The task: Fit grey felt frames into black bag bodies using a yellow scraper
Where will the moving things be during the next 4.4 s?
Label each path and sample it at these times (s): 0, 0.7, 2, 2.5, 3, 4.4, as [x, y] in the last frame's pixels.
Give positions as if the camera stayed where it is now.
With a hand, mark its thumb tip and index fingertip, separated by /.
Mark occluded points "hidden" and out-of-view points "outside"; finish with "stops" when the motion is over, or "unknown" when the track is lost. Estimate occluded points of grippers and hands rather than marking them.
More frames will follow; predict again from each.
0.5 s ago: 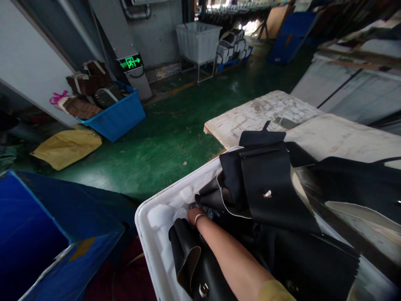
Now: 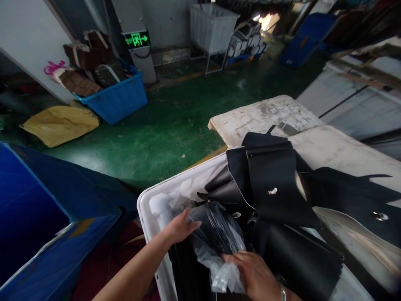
clear plastic bag of dark pieces: [216, 242] [272, 216] outside outside outside outside
left hand: [198, 222]/[194, 208] [229, 217]/[225, 201] [268, 226]/[280, 229] [274, 247]/[273, 244] [251, 278]/[235, 229] unknown
right hand: [232, 271]/[224, 264] [322, 225]/[331, 227] outside outside unknown

